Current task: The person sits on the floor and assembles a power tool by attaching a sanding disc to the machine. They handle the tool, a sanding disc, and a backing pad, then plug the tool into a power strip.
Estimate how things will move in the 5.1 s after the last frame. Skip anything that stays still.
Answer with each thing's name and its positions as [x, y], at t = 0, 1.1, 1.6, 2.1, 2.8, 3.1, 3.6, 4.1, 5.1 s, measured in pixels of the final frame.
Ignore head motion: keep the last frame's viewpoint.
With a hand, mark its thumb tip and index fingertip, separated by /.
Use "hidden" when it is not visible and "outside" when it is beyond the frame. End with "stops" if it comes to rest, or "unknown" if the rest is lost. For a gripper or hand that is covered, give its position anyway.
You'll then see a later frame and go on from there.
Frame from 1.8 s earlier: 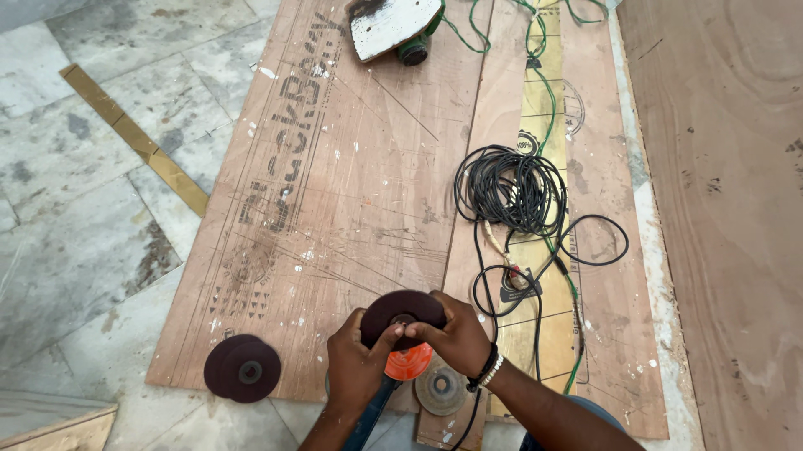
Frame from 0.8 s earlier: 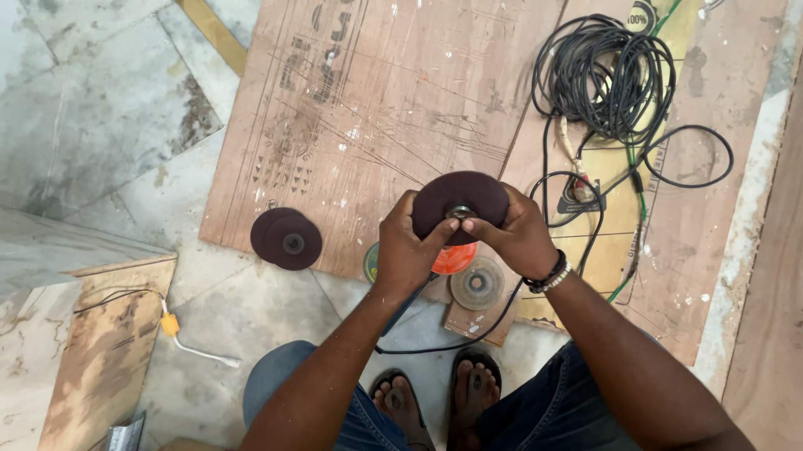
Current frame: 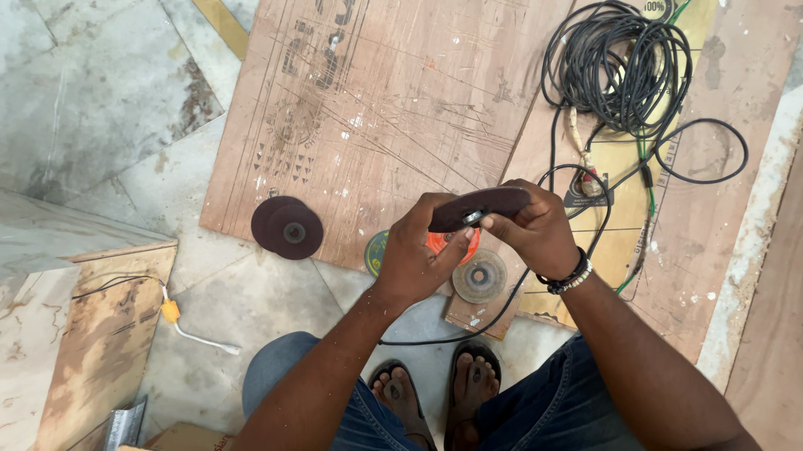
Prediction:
maroon sanding disc with metal nut: [478, 207] [469, 199] [462, 190] [461, 189] [474, 194] [469, 198] [470, 217] [493, 212] [466, 190]
left hand: [469, 230]/[456, 201] [460, 210]/[443, 197] [458, 211]/[433, 189] [453, 206]/[430, 188] [459, 206]/[440, 199] [458, 210]/[441, 200] [465, 235]/[456, 215] [476, 220]/[471, 211] [460, 199]/[440, 195]
right hand: [486, 222]/[488, 206] [473, 212]/[480, 195] [467, 202]/[468, 185] [464, 204]/[460, 189] [472, 200]/[473, 193] [471, 202]/[470, 196] [474, 229]/[482, 217] [488, 216]/[495, 210] [469, 204]/[479, 187]

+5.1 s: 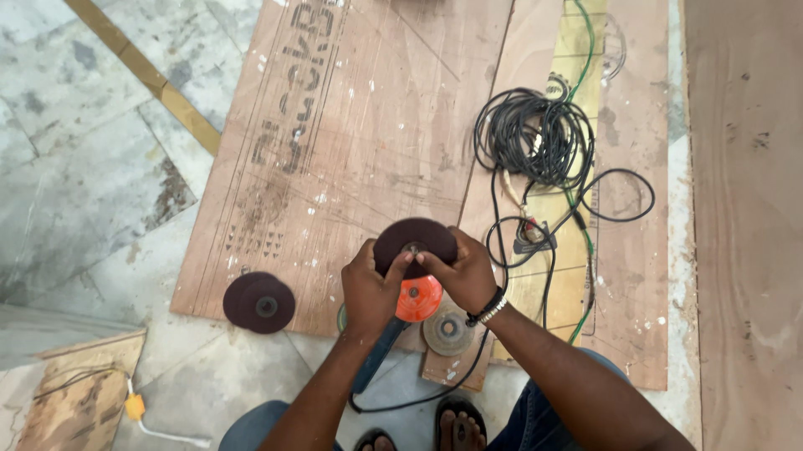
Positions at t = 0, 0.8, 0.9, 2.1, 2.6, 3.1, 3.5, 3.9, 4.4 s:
maroon sanding disc with metal nut: [415, 244] [419, 251] [418, 254] [419, 282] [416, 291] stops
blue angle grinder with orange backing pad: [388, 338] [388, 338] [388, 338] [388, 338] [388, 338] [388, 338] [398, 294] [398, 270] [375, 275]
left hand: [410, 252]/[393, 251] [406, 255]/[402, 249] [406, 254]/[404, 248] [414, 289]/[390, 274] [407, 306]/[389, 285] [407, 301]/[388, 282] [407, 313]/[392, 286] [400, 328]/[402, 289] [414, 330]/[406, 287]
right hand: [420, 256]/[427, 241] [426, 254]/[426, 238] [425, 257]/[423, 241] [425, 283]/[432, 262] [427, 295]/[431, 262] [424, 294]/[431, 267] [425, 298]/[422, 283] [423, 297]/[425, 283] [425, 300]/[428, 287]

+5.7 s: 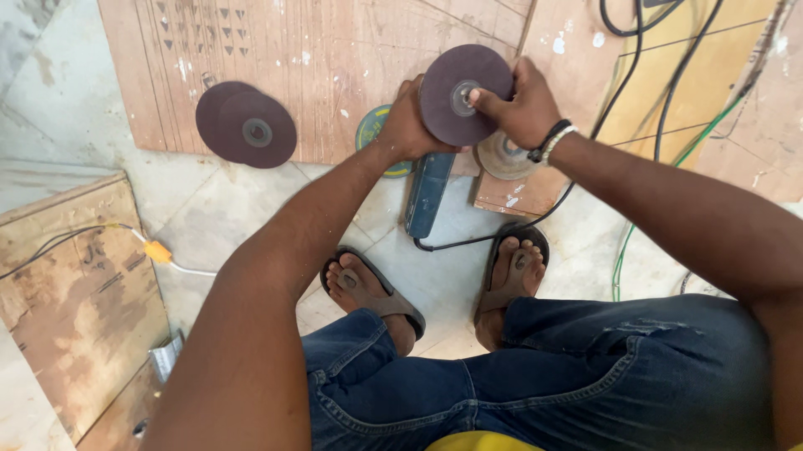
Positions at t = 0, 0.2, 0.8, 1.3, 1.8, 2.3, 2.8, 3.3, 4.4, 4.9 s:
maroon sanding disc with metal nut: [467, 95] [469, 96] [470, 98] [467, 98] [472, 95] [470, 97] [470, 99] [471, 97] [471, 100] [472, 130]
blue angle grinder with orange backing pad: [432, 182] [437, 194] [440, 202] [445, 204] [440, 203] [433, 200] [435, 201] [438, 203] [449, 207] [448, 224]
left hand: [465, 152]/[450, 78] [466, 153]/[448, 78] [468, 152]/[447, 85] [467, 152]/[447, 84] [468, 151]/[450, 83] [469, 152]/[450, 83] [469, 152]/[450, 80] [469, 154]/[450, 80] [468, 153]/[453, 83] [465, 178]/[455, 99]
right hand: [473, 97]/[503, 86] [476, 93]/[506, 69] [466, 93]/[498, 67] [471, 99]/[480, 48] [491, 86]/[528, 74] [478, 87]/[517, 65] [465, 82]/[482, 35] [474, 117]/[507, 113] [476, 97]/[497, 30] [477, 208]/[470, 204]

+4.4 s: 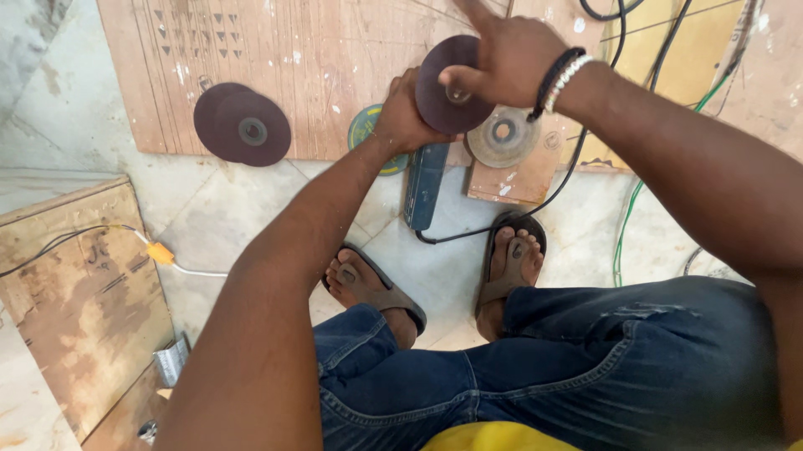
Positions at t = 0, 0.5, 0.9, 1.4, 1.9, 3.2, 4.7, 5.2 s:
maroon sanding disc with metal nut: [455, 85] [458, 113] [462, 117] [456, 109] [451, 111] [457, 113] [470, 92] [464, 117]
blue angle grinder with orange backing pad: [428, 173] [423, 192] [420, 189] [428, 190] stops
left hand: [457, 140]/[440, 73] [455, 164]/[442, 88] [454, 163]/[439, 99] stops
right hand: [460, 81]/[477, 16] [466, 189]/[460, 187] [462, 76]/[473, 79] [469, 163]/[499, 180] [485, 109]/[506, 136] [474, 129]/[501, 146] [439, 166]/[413, 115] [453, 210]/[448, 180]

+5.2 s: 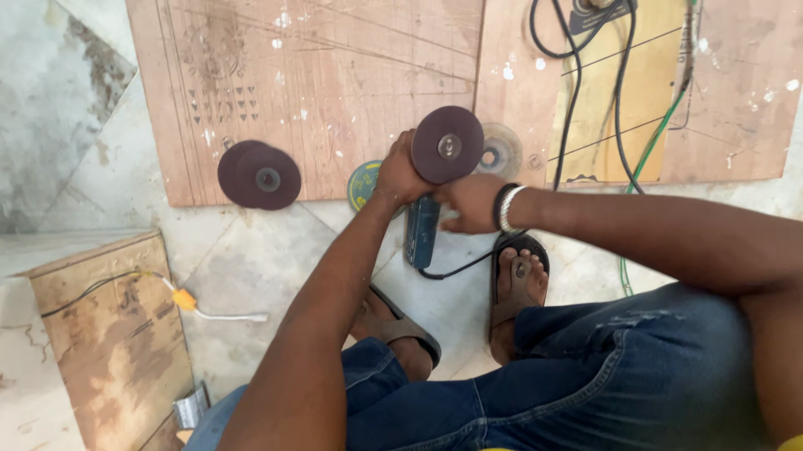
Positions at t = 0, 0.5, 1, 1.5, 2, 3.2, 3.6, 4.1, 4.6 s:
maroon sanding disc with metal nut: [448, 145] [447, 143] [451, 142] [455, 150] [457, 144] [448, 145] [448, 147] [463, 149] [471, 143]
blue angle grinder with orange backing pad: [424, 219] [429, 216] [433, 216] [427, 219] [426, 214] [431, 214] [429, 216] [433, 219] [438, 210]
left hand: [446, 190]/[425, 133] [452, 185]/[428, 130] [454, 182]/[430, 133] [456, 187]/[430, 138] [455, 184]/[434, 137] [453, 182]/[430, 131] [453, 185]/[429, 133] [460, 183]/[429, 142] [468, 174]/[429, 133]
right hand: [446, 228]/[441, 203] [473, 212]/[466, 175] [478, 179]/[488, 134] [465, 152]/[473, 113] [480, 134]/[480, 149] [463, 121]/[474, 122] [482, 176]/[510, 172] [475, 148]/[490, 139] [479, 150]/[461, 118]

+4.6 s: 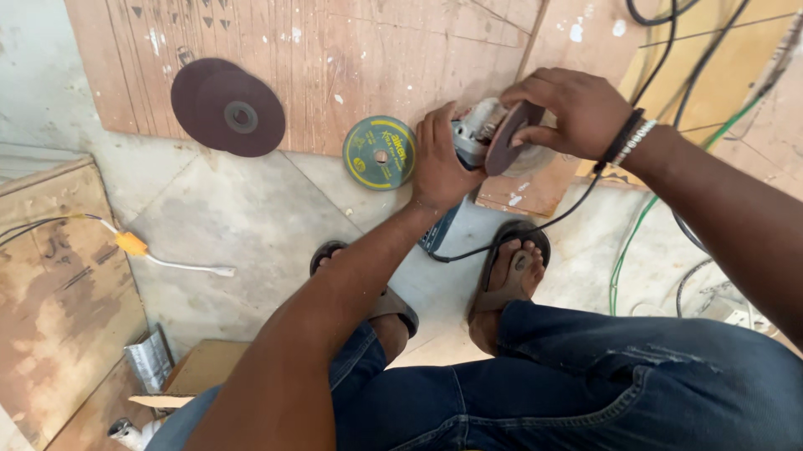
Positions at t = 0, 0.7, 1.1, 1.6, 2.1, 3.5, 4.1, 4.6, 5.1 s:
maroon sanding disc with metal nut: [512, 133] [490, 128] [498, 123] [493, 118] [491, 130] [483, 119] [488, 125] stops
blue angle grinder with orange backing pad: [452, 203] [450, 185] [446, 198] [445, 201] [443, 204] [446, 204] [442, 204] [443, 205] [434, 201]
left hand: [495, 164]/[460, 105] [480, 153]/[446, 94] [481, 161]/[448, 98] [481, 165]/[456, 97] [480, 166]/[457, 101] [480, 166]/[457, 103] [481, 168]/[453, 99] [480, 169]/[454, 101] [476, 165]/[459, 96]
right hand: [519, 143]/[507, 97] [498, 123]/[497, 119] [517, 116]/[530, 64] [518, 116]/[524, 114] [493, 111]/[498, 82] [494, 100]/[498, 97] [487, 110]/[510, 90] [494, 123]/[497, 63] [489, 112]/[510, 94]

